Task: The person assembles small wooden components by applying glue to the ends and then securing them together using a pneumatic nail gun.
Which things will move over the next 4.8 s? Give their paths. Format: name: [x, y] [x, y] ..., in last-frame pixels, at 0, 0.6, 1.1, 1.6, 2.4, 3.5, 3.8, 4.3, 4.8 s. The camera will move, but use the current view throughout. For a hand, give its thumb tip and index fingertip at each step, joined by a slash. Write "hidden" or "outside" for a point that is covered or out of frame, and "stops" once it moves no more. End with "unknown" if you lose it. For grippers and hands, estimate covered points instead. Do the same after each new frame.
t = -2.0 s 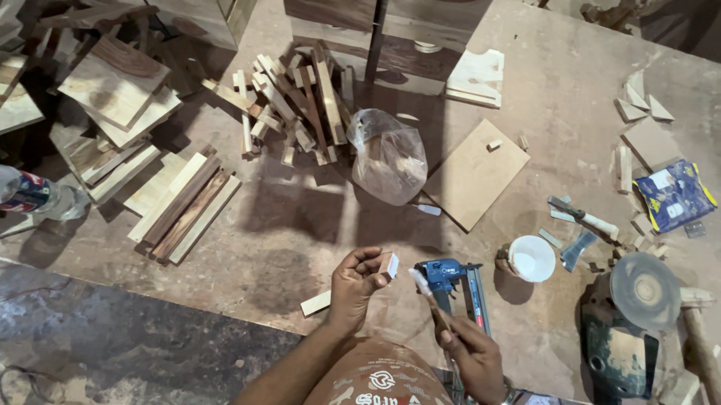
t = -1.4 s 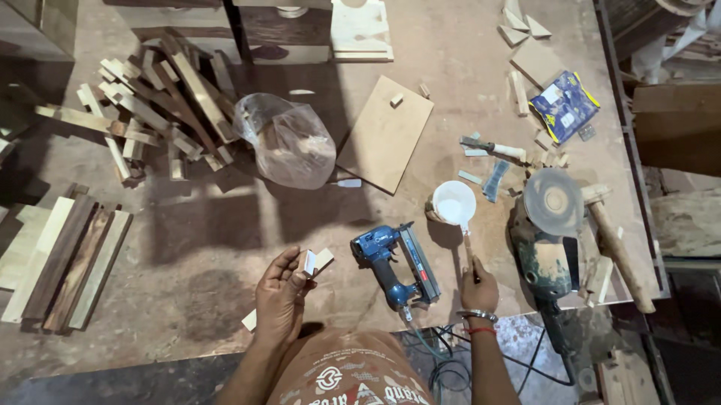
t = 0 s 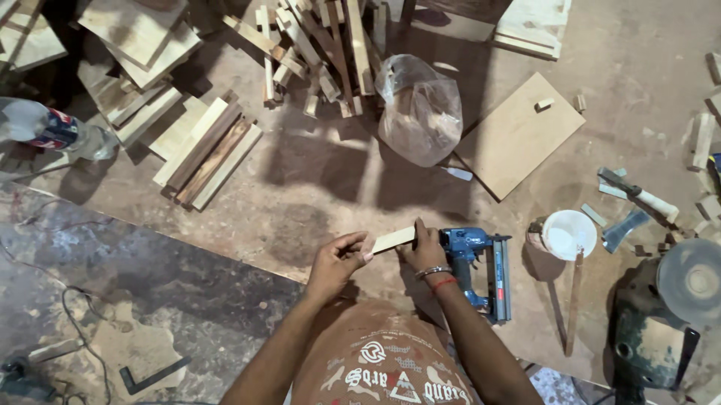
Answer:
blue pneumatic nail gun: [474, 266] [474, 266] [476, 262] [478, 259] [483, 239] [422, 285] [413, 277] stops
long pale wooden strip: [374, 245] [352, 244] [350, 247] [342, 255] [342, 256] [338, 261] [339, 266] [338, 274] [339, 274]
small reddish-brown wooden block: [367, 245] [381, 240] [395, 237] [397, 242] [397, 239] [394, 237] hidden hidden hidden
left hand: [368, 257]/[366, 235] [383, 248]/[382, 232] [396, 244]/[394, 233] [396, 249]/[397, 237] [397, 246]/[397, 233] [389, 244]/[394, 230] [390, 248]/[394, 232] [394, 261]/[391, 249] [393, 261]/[392, 246]
right hand: [402, 248]/[419, 218] [402, 251]/[412, 230] [467, 316]/[474, 301] [468, 311]/[477, 297] [465, 280]/[483, 261] [423, 325]/[433, 313] [417, 317]/[426, 305] [414, 314]/[423, 301] [413, 313]/[421, 299]

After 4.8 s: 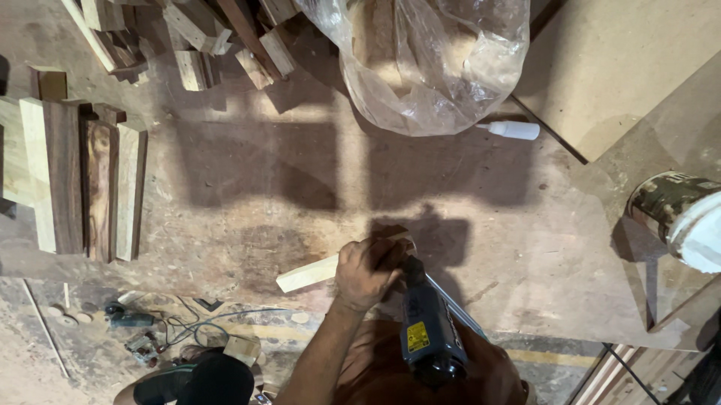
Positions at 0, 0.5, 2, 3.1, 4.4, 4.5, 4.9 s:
blue pneumatic nail gun: [431, 326] [429, 324] [432, 317] [490, 304] [453, 286] [453, 288] [512, 289]
long pale wooden strip: [340, 264] [340, 266] [341, 264] [344, 237] [359, 228] [361, 228] [356, 233]
small reddish-brown wooden block: hidden hidden hidden [411, 226] hidden hidden [429, 224]
left hand: [404, 270]/[399, 252] [404, 273]/[396, 259] [405, 273]/[401, 250] [388, 266]/[391, 251] [394, 260]/[398, 248] [396, 258]/[399, 245] [394, 269]/[396, 255]
right hand: [441, 350]/[451, 314] [441, 345]/[451, 308] [443, 351]/[446, 308] [482, 323]/[491, 309] [463, 315]/[464, 293] [463, 315]/[465, 296] [501, 308]/[518, 292]

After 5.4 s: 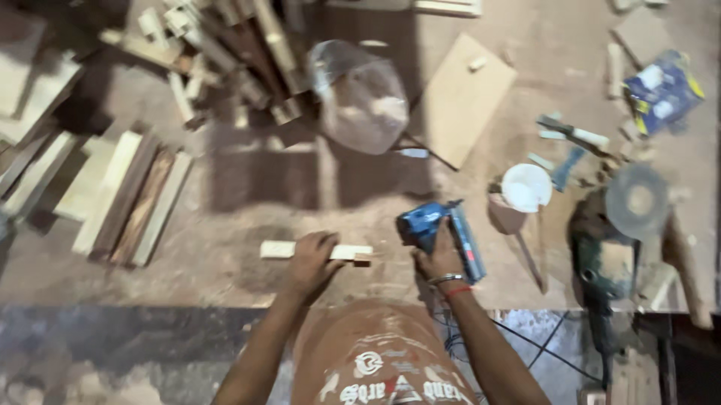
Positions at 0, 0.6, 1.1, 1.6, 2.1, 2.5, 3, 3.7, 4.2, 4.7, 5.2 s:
wooden glue applicator stick: [542, 247] [542, 247] [542, 247] [542, 247] [542, 247] [542, 247] [542, 247] [530, 244] [569, 240] [584, 244] [541, 258]
long pale wooden strip: [317, 251] [341, 253] [349, 249] [357, 238] stops
small reddish-brown wooden block: [362, 260] [377, 224] [386, 221] [392, 210] stops
small pale wooden block: [477, 64] [477, 64] [477, 64] [462, 92] [440, 241] [434, 263] [430, 269] [409, 302] [408, 293] [397, 272] [404, 260]
left hand: [343, 264]/[336, 239] [372, 252]/[361, 229] [327, 295]/[319, 289] [350, 280]/[338, 273] [462, 271]/[453, 216] [450, 295]/[450, 248] [449, 297]/[439, 257] [416, 315]/[423, 290] [416, 313]/[421, 290] [405, 290]/[403, 260] [412, 273]/[408, 253]
right hand: [415, 253]/[449, 218] [498, 247]/[504, 231] [476, 123]/[479, 108] [470, 93]/[466, 91] [458, 233]/[439, 238] [447, 261]/[427, 271] [508, 243]/[516, 234] [536, 251]/[526, 241] [568, 247]/[568, 233] [573, 240]/[566, 224] [545, 271]/[542, 256]

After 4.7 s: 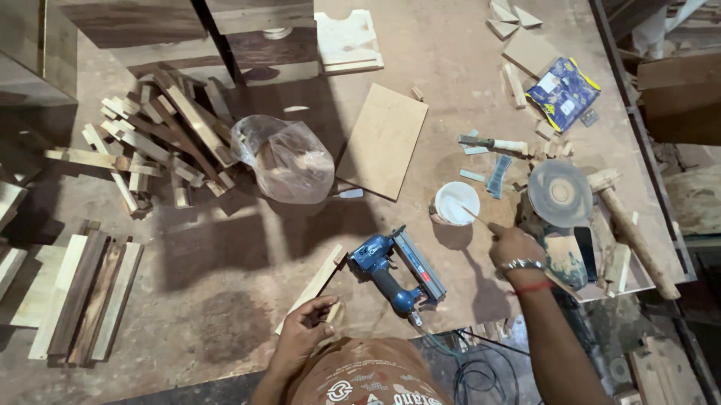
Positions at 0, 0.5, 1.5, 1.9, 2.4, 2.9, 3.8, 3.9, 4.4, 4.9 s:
wooden glue applicator stick: [509, 242] [488, 267] [367, 315] [364, 334] [368, 311] [368, 316] [482, 242] [477, 238] [452, 239] [398, 263]
small pale wooden block: [333, 313] [341, 300] [308, 298] [300, 290] [306, 291] [308, 286] [299, 289] [293, 291] [241, 338] [262, 343]
left hand: [336, 328]/[334, 299] [340, 310]/[339, 292] [309, 307]/[319, 272] [310, 301]/[311, 266] [317, 303]/[314, 266] [321, 297]/[315, 263] [302, 304]/[288, 278] [299, 308]/[282, 282] [259, 340]/[240, 328] [284, 344]/[270, 322]
right hand: [498, 241]/[489, 227] [492, 278]/[488, 264] [389, 318]/[385, 296] [391, 330]/[384, 309] [394, 313]/[390, 290] [395, 317]/[387, 296] [483, 246]/[488, 234] [480, 244]/[485, 232] [452, 255]/[463, 234] [302, 335]/[289, 312]

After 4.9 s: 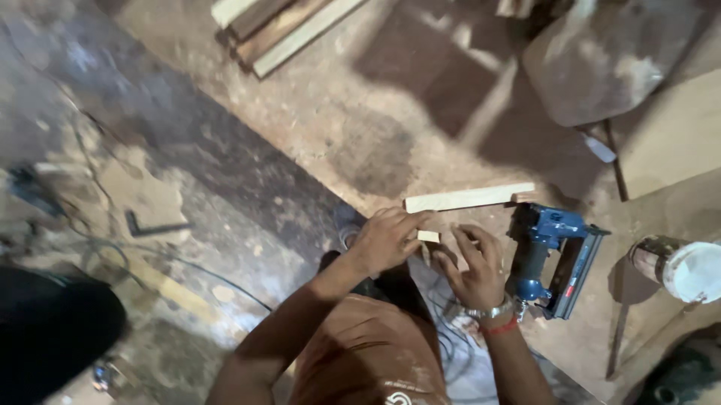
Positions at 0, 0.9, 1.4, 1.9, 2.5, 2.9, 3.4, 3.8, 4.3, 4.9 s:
blue pneumatic nail gun: [552, 254] [552, 254] [552, 254] [552, 254] [552, 254] [552, 254] [565, 269] [569, 269] [585, 269] [586, 272]
long pale wooden strip: [469, 197] [473, 213] [469, 212] [470, 210] [469, 210] [471, 211] [474, 216] [478, 217] [484, 216] [494, 220]
small reddish-brown wooden block: [523, 197] [522, 217] [522, 215] [524, 213] [526, 216] [524, 218] [521, 221] [524, 220] [525, 217] [535, 221]
small pale wooden block: [428, 236] [422, 223] [422, 220] [422, 220] [426, 220] [425, 221] [424, 221] [429, 222] [432, 216] [443, 220]
left hand: [417, 241]/[428, 213] [410, 226]/[405, 210] [411, 223]/[409, 209] [410, 221]/[413, 208] [408, 221]/[416, 213] [411, 222]/[419, 215] [411, 222]/[421, 214] [416, 222]/[424, 213] [408, 221]/[416, 203] [427, 219]/[436, 211]
right hand: [443, 255]/[459, 229] [428, 229]/[428, 215] [426, 226]/[428, 212] [426, 226]/[427, 210] [433, 226]/[431, 210] [447, 235]/[448, 211] [558, 273]/[584, 255] [536, 280]/[592, 254] [554, 276]/[609, 261] [551, 279]/[607, 262]

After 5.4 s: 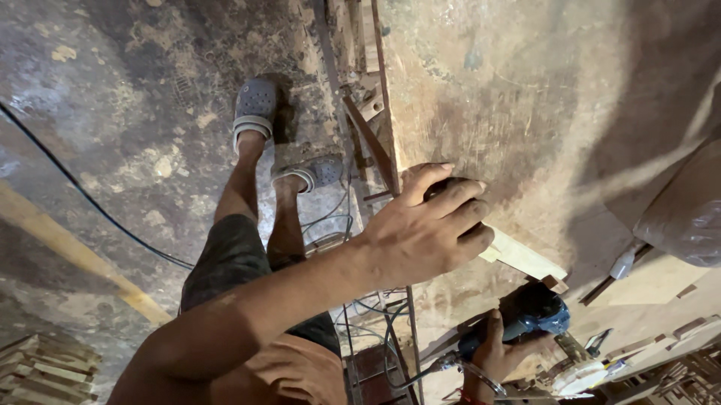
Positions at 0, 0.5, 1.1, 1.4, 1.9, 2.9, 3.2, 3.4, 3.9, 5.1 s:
blue pneumatic nail gun: [524, 324] [520, 322] [522, 321] [579, 367] [560, 346] [563, 333] [565, 330] [567, 328] [561, 338] [542, 338]
long pale wooden strip: [510, 250] [506, 246] [506, 240] [508, 243] [558, 246] [577, 243] [573, 242] [572, 239] [568, 233] [569, 247]
small reddish-brown wooden block: [554, 285] [551, 282] [551, 279] [549, 281] [608, 279] [633, 277] [631, 276] [629, 275] [627, 271] [622, 286]
small pale wooden block: [490, 254] [487, 248] [488, 238] [487, 240] [519, 238] hidden hidden hidden [524, 225] [517, 234]
left hand: [463, 231]/[481, 236] [462, 228]/[472, 233] [460, 218]/[476, 223] [469, 220]/[480, 223] [496, 227]/[510, 226] [498, 228]/[518, 221] [496, 226]/[516, 219] [495, 226]/[517, 219] [499, 223]/[514, 210] [505, 234]/[522, 221]
right hand: [497, 313]/[554, 331] [495, 312]/[548, 327] [500, 322]/[548, 321] [516, 371]/[538, 351] [528, 380]/[523, 359] [531, 367]/[527, 348] [531, 365]/[529, 348] [528, 361]/[532, 353] [515, 367]/[525, 357] [498, 367]/[501, 357]

